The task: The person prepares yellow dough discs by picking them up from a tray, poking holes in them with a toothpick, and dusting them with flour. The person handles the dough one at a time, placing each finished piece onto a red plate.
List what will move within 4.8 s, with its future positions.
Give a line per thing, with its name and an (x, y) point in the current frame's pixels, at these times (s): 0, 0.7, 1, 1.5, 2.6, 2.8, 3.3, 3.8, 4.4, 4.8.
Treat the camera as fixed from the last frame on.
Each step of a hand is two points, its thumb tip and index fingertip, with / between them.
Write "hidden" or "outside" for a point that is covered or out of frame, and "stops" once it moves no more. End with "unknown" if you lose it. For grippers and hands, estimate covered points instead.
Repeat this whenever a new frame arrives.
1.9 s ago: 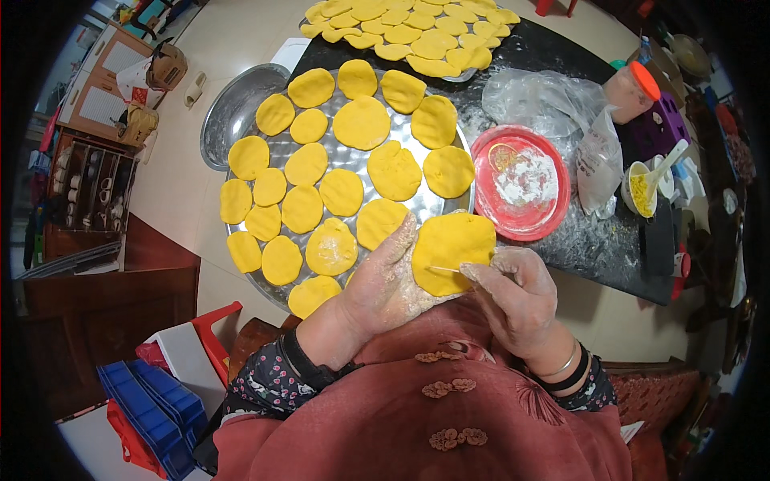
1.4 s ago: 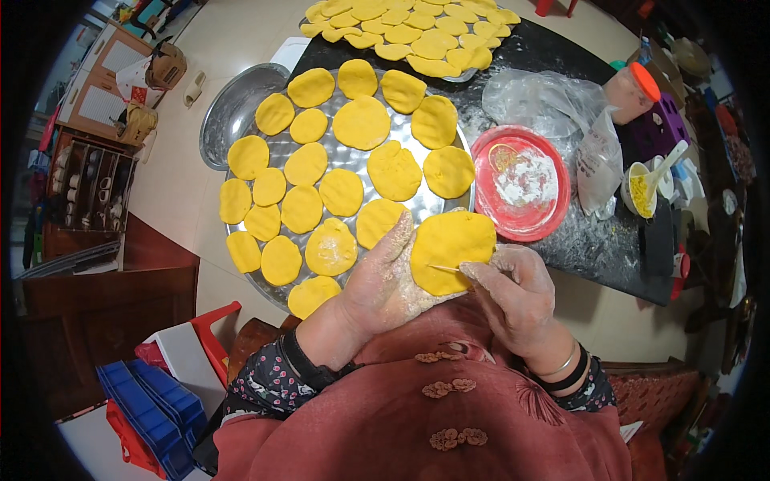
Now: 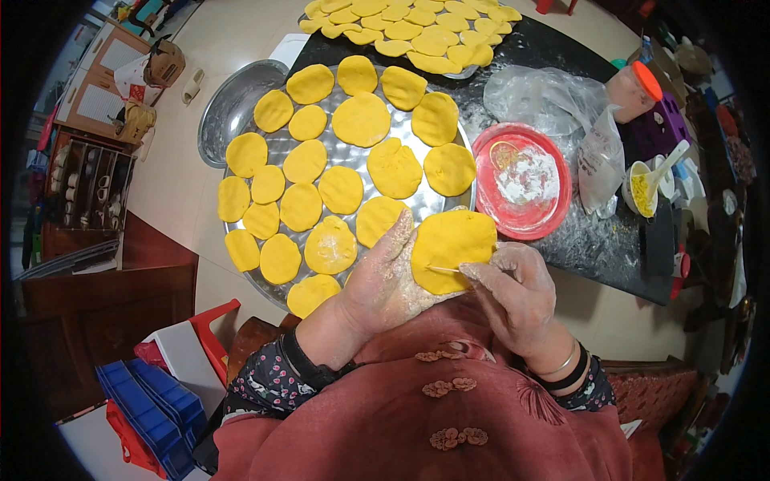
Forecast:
large yellow dough disc: hidden hidden (455, 251) (449, 245) (430, 240) (440, 241) (443, 247) (451, 259) stops
wooden toothpick: (448, 269) (449, 268) (449, 269) (457, 275) (630, 215) (635, 216) (602, 217) (542, 243) (508, 255) (505, 253)
right hand: (477, 283)/(471, 267) (477, 285)/(471, 266) (477, 284)/(471, 266) (485, 283)/(483, 267) (629, 225)/(633, 221) (635, 225)/(637, 222) (611, 231)/(613, 226) (559, 257)/(562, 244) (526, 272)/(530, 253) (524, 270)/(528, 251)

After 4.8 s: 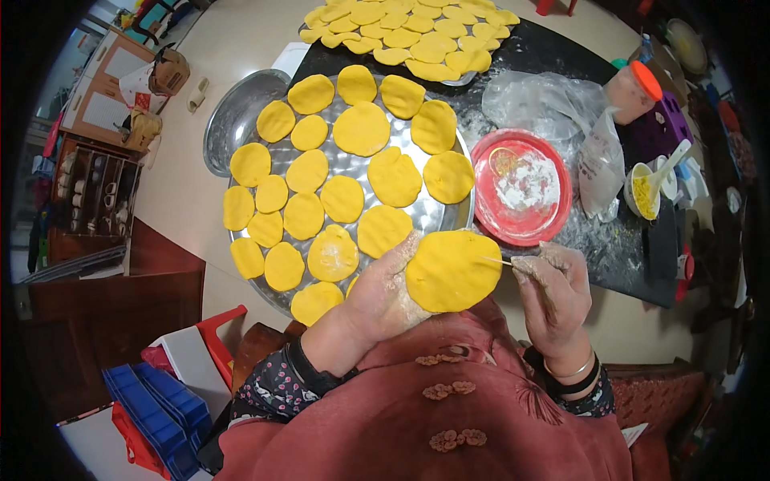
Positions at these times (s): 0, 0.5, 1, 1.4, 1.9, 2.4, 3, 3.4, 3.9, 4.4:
large yellow dough disc: (454, 271) (446, 258) (440, 253) (442, 260) (474, 246) (529, 193) (524, 186) stops
wooden toothpick: (502, 261) (497, 265) (475, 277) (514, 253) (550, 228) (577, 245) (572, 249) (572, 252) (572, 253) hidden
left hand: (411, 233)/(462, 237) (409, 229)/(452, 227) (408, 230)/(448, 226) (404, 231)/(449, 229) (469, 221)/(485, 222) (531, 180)/(521, 169) (520, 220)/(516, 176) (531, 226)/(531, 183) (527, 192)/(528, 152) (492, 217)/(493, 194)
right hand: (521, 277)/(524, 259) (517, 280)/(518, 263) (503, 287)/(500, 273) (533, 268)/(530, 257) (550, 255)/(543, 240) (575, 272)/(571, 256) (570, 274)/(567, 260) (572, 276)/(567, 262) (568, 277)/(566, 262) (568, 264)/(568, 250)

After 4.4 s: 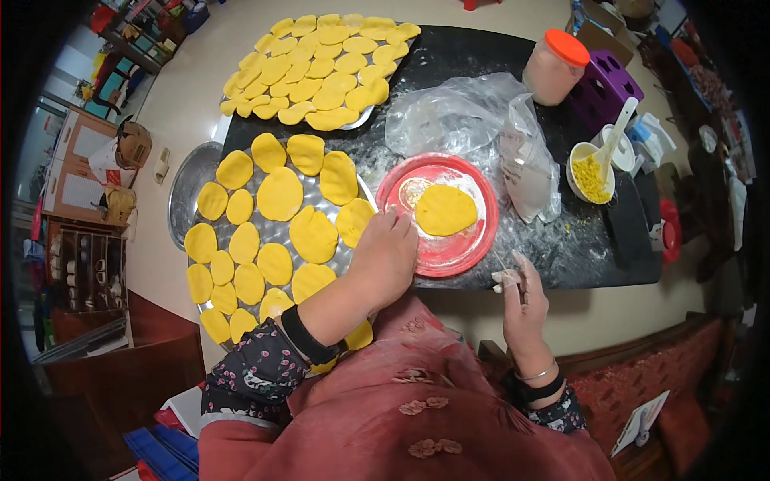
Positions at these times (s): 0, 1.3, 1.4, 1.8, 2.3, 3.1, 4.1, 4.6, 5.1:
wooden toothpick: hidden (499, 238) (493, 234) (469, 223) stops
left hand: (413, 251)/(411, 228) (440, 211)/(429, 194) (436, 212)/(425, 196) stops
right hand: (507, 279)/(505, 265) (509, 249)/(510, 240) (507, 246)/(508, 234) (483, 240)/(483, 227) (480, 237)/(479, 225) stops

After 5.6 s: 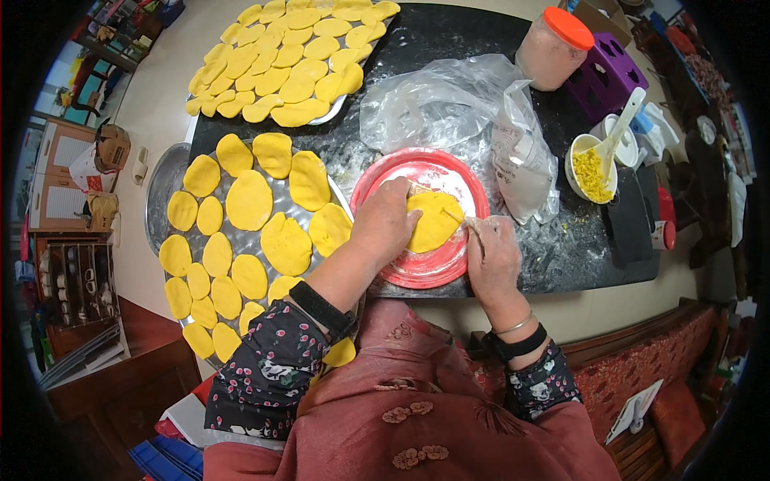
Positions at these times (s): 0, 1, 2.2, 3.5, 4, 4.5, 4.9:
wooden toothpick: (455, 218) (440, 201) (609, 172) (539, 224) stops
left hand: (415, 214)/(404, 194) (403, 244)/(402, 214) (408, 266)/(407, 228) (460, 252)/(452, 204) (399, 217)/(400, 187) (429, 259)/(414, 205) (393, 209)/(393, 193)
right hand: (473, 234)/(473, 220) (453, 219)/(446, 205) (610, 185)/(612, 178) (543, 241)/(545, 229) stops

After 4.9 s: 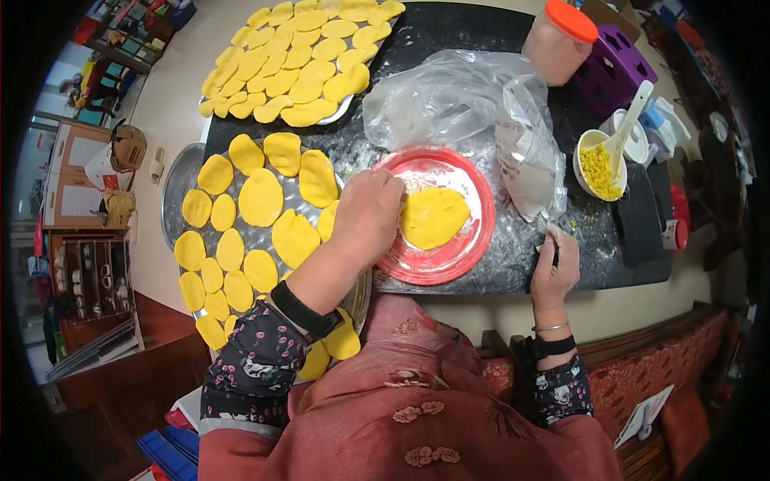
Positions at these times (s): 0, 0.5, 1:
wooden toothpick: (544, 220) (544, 221) (526, 220)
left hand: (399, 206)/(400, 190) (412, 203)/(404, 191) (398, 228)/(406, 202)
right hand: (550, 240)/(551, 228) (550, 240)/(551, 227) (528, 237)/(529, 218)

